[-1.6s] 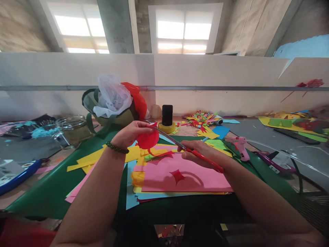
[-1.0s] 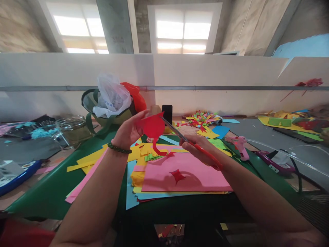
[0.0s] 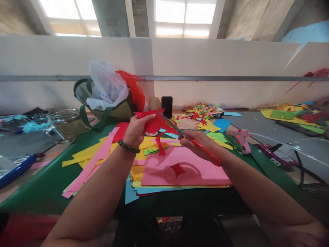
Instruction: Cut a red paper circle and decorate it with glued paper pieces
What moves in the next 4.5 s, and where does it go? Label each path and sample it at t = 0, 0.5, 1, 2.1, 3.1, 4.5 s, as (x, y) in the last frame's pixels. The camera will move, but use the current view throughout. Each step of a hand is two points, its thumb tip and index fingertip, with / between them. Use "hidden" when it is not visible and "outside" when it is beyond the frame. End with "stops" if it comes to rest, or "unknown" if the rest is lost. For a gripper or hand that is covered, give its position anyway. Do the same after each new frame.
red paper circle: (153, 122) (153, 122) (153, 124) (153, 125) (152, 122) (168, 126)
scissors with red and yellow handles: (188, 138) (190, 138) (188, 138) (190, 139) (189, 137) (193, 124)
large jagged red paper offcut: (160, 144) (160, 144) (160, 144) (163, 142) (166, 142) (171, 162)
left hand: (158, 114)/(154, 113) (157, 113)/(152, 113) (159, 114)/(154, 115) (160, 117)/(157, 117) (158, 114)/(155, 115) (175, 125)/(171, 123)
right hand: (176, 139)/(182, 144) (175, 138)/(185, 145) (176, 138)/(183, 146) (176, 138)/(188, 147) (177, 137)/(187, 145) (186, 125)/(181, 122)

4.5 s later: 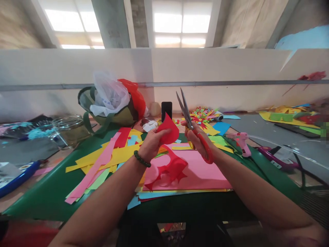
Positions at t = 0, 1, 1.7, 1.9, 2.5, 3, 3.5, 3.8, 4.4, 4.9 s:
red paper circle: (169, 131) (157, 128) (157, 128) (157, 128) (154, 129) (152, 129) stops
scissors with red and yellow handles: (193, 129) (186, 139) (185, 140) (185, 140) (186, 142) stops
left hand: (175, 130)/(172, 128) (164, 126)/(162, 127) (164, 126)/(163, 127) (164, 127)/(163, 127) (160, 122)/(160, 123) (159, 123)/(159, 124) (161, 125)/(160, 126) stops
right hand: (185, 129)/(181, 126) (180, 139)/(178, 146) (179, 139)/(180, 148) (179, 139)/(180, 149) (179, 143)/(181, 149) (179, 145)/(181, 149) (178, 146)/(182, 150) (177, 147)/(182, 150) (178, 146)/(182, 150) (176, 147)/(179, 150)

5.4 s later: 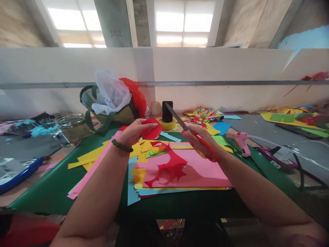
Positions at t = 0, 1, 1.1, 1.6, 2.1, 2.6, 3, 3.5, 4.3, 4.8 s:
red paper circle: (152, 129) (147, 123) (146, 123) (148, 124) (145, 122) (147, 123) (146, 124) (152, 124) (156, 124) (158, 125)
scissors with red and yellow handles: (190, 132) (202, 145) (202, 145) (208, 144) stops
large jagged red paper offcut: (172, 165) (172, 165) (172, 165) (172, 164) (172, 164) (170, 172) (168, 167) (203, 118) (207, 135) (207, 135)
left hand: (160, 123)/(158, 126) (148, 119)/(148, 117) (147, 119)/(147, 116) (149, 120)/(149, 117) (146, 119)/(147, 116) (148, 120)/(149, 118) (148, 119)/(149, 118) (153, 121)/(152, 118) (155, 123)/(152, 120) (157, 124)/(153, 120)
right hand: (181, 131)/(186, 138) (198, 142)/(198, 139) (195, 140)/(196, 137) (171, 145)/(171, 146) (180, 165)/(177, 166) (177, 175)/(169, 164) (170, 169)/(178, 175) (207, 118)/(208, 119) (196, 196)/(178, 191) (183, 183)/(173, 176)

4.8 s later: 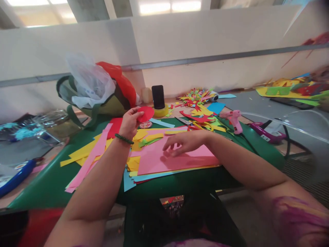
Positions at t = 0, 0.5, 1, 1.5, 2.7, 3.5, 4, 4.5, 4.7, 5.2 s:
red paper circle: (145, 114) (171, 130) (183, 146) stops
light blue paper strip: (162, 123) (162, 123) (162, 123) (162, 123) (157, 118) (146, 117) (160, 116) (165, 120) (164, 122) (164, 124)
left hand: (145, 113)/(141, 109) (168, 124)/(162, 122) (156, 144)/(157, 138) (152, 142)/(151, 140) (143, 124)/(142, 127) (147, 112)/(153, 110) (163, 123)/(166, 120) unknown
right hand: (172, 168)/(165, 162) (167, 127)/(168, 118) (180, 146)/(177, 140) (167, 130)/(175, 132) (165, 127)/(168, 125) (161, 131)/(152, 125) (161, 120)/(165, 124) (162, 119)/(169, 117) (160, 123)/(167, 118) (161, 124)/(166, 119)

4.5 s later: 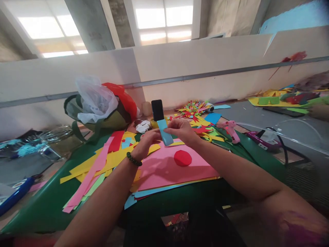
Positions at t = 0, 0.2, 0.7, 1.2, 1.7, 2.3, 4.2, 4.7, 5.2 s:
scissors with red and yellow handles: hidden hidden hidden hidden hidden hidden (196, 141) (206, 104) (201, 110)
large jagged red paper offcut: (200, 130) (200, 130) (200, 130) (200, 130) (200, 130) (200, 130) (200, 130) (187, 103) (180, 133)
light blue paper strip: (165, 132) (163, 135) (164, 136) (164, 136) (165, 137) (159, 132) (152, 135) (148, 133) (148, 133)
right hand: (162, 132)/(168, 130) (160, 136)/(166, 131) (161, 136)/(165, 131) (161, 136)/(166, 131) (162, 137)/(166, 132) (165, 134)/(167, 129) (193, 141)/(189, 134) (198, 98)/(200, 101) (193, 99)/(188, 110)

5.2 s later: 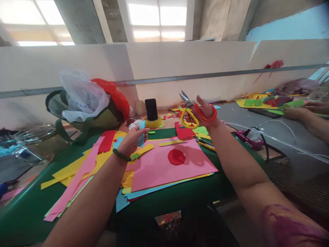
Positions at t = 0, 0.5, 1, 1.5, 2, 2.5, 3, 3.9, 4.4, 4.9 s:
scissors with red and yellow handles: (194, 110) (179, 128) (179, 130) (178, 130) (178, 130) (175, 131) (184, 114) (186, 141) (188, 144) (188, 144)
light blue paper strip: (141, 132) (134, 127) (136, 127) (136, 127) (136, 127) (141, 130) (140, 131) (144, 133) (155, 140) (151, 140)
left hand: (152, 130)/(146, 129) (145, 124)/(139, 124) (146, 125)/(140, 124) (146, 126)/(140, 125) (147, 126)/(140, 125) (146, 122)/(145, 130) (145, 122)/(148, 127) (153, 127)/(148, 130) (163, 133)/(161, 135) (150, 124)/(151, 134)
right hand: (187, 99)/(182, 109) (181, 106)/(167, 132) (180, 111)/(165, 140) (178, 110)/(168, 140) (177, 113)/(166, 140) (177, 109)/(160, 139) (186, 98)/(169, 120) (184, 141)/(183, 139) (160, 132)/(163, 132) (162, 131)/(164, 126)

